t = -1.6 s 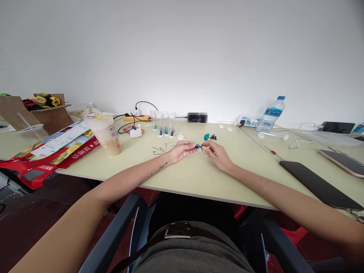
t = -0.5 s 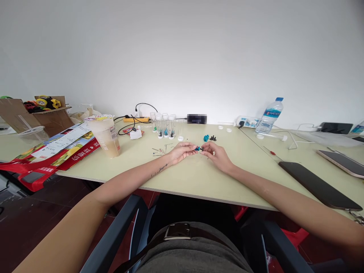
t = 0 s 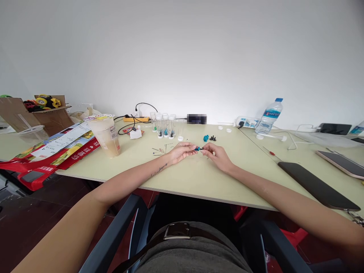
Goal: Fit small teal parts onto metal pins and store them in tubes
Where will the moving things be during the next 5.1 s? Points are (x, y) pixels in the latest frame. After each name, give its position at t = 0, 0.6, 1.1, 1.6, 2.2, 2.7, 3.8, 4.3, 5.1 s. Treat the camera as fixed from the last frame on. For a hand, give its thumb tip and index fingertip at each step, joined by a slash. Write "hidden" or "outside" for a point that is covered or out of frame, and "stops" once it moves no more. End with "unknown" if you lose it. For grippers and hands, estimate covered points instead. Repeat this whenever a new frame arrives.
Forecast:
right hand: (203, 151)/(204, 153) (205, 149)/(203, 146) (205, 149)/(202, 149) (209, 146)/(202, 152) (209, 146)/(201, 149) stops

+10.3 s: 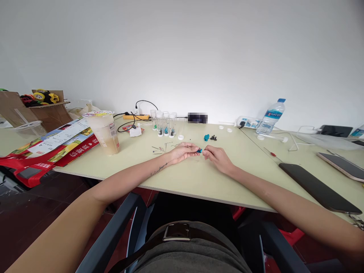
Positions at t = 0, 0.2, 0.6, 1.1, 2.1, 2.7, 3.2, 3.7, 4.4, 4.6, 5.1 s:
left hand: (197, 149)/(199, 149) (197, 149)/(199, 149) (198, 150)/(199, 149) (198, 150)/(199, 149) (183, 157)/(185, 150) (186, 157)/(188, 150) (198, 150)/(199, 150) stops

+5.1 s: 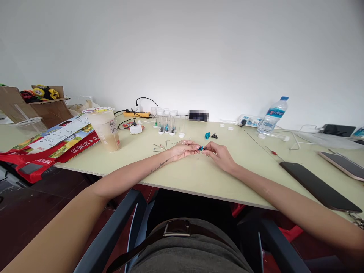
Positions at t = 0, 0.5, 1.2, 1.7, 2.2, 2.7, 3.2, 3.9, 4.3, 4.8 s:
right hand: (204, 150)/(206, 152) (205, 150)/(206, 153) (204, 151)/(207, 154) (204, 151)/(206, 153) (204, 152)/(203, 152) (204, 151)/(206, 154) (204, 151)/(206, 155) (203, 151)/(204, 153) (206, 148)/(208, 160) (210, 145)/(205, 151)

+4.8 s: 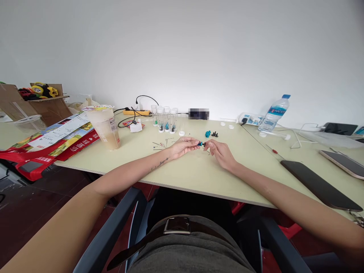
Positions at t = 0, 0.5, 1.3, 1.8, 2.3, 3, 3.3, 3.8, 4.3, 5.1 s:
right hand: (211, 144)/(205, 150) (211, 143)/(203, 144) (204, 148)/(204, 148) stops

